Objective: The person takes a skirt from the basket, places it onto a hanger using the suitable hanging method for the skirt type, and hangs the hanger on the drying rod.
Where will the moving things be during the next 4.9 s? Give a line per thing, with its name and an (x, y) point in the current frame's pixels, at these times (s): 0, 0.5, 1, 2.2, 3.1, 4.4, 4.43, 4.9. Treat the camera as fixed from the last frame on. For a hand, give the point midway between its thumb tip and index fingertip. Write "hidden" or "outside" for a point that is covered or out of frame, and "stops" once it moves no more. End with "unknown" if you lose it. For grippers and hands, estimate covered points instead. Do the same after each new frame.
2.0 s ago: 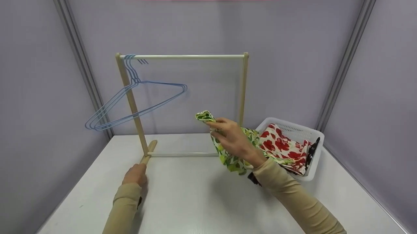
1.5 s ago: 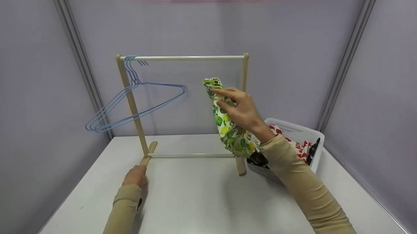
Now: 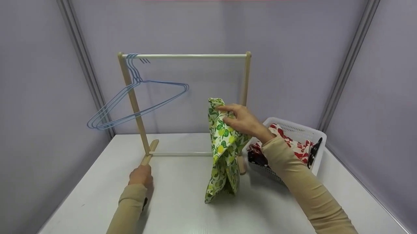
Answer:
green lemon-print skirt: (225, 151) (222, 165) (222, 174) (218, 175) (210, 159) (204, 133) (203, 133) (193, 142)
left hand: (147, 177) (168, 169) (212, 156) (202, 145) (197, 129) (181, 108) (180, 108) (165, 123)
right hand: (218, 114) (215, 134) (212, 140) (214, 150) (208, 122) (215, 137) (216, 136) (221, 147)

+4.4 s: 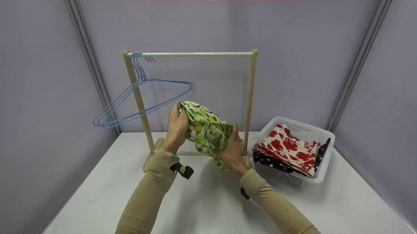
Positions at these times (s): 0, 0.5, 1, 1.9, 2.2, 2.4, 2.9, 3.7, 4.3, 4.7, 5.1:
green lemon-print skirt: (208, 132) (198, 141) (198, 180) (201, 175) stops
left hand: (185, 107) (170, 122) (156, 153) (161, 140) (170, 144) (173, 162) (177, 173) (176, 174) (171, 179) stops
right hand: (221, 135) (225, 146) (212, 177) (231, 132) unknown

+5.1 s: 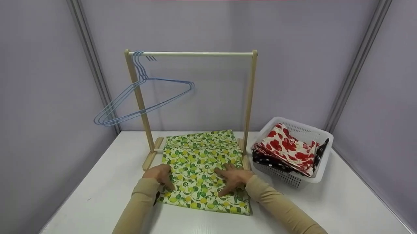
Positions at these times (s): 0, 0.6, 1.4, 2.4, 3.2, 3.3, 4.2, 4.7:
left hand: (172, 181) (170, 171) (151, 135) (115, 112) (118, 113) (117, 112) (112, 113) (111, 118)

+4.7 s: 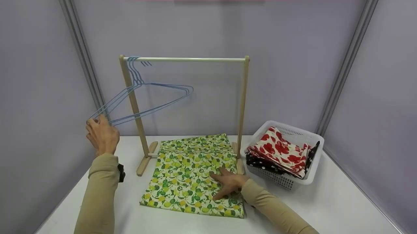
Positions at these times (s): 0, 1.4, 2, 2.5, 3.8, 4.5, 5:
blue wire hanger: (143, 99) (146, 100) (146, 92) (169, 110) (157, 132) (143, 159) (146, 164)
left hand: (105, 122) (133, 113) (136, 119) (152, 130) (154, 143) (139, 151) (142, 146)

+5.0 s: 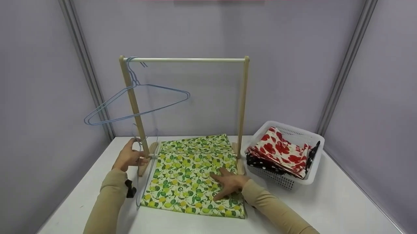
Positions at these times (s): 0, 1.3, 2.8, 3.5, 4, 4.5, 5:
green lemon-print skirt: (194, 176) (195, 174) (197, 167) (197, 173) (196, 169) (200, 159) (198, 165)
blue wire hanger: (146, 165) (147, 168) (158, 168) (155, 170) (155, 169) (159, 170) (158, 172)
left hand: (142, 147) (145, 148) (151, 147) stops

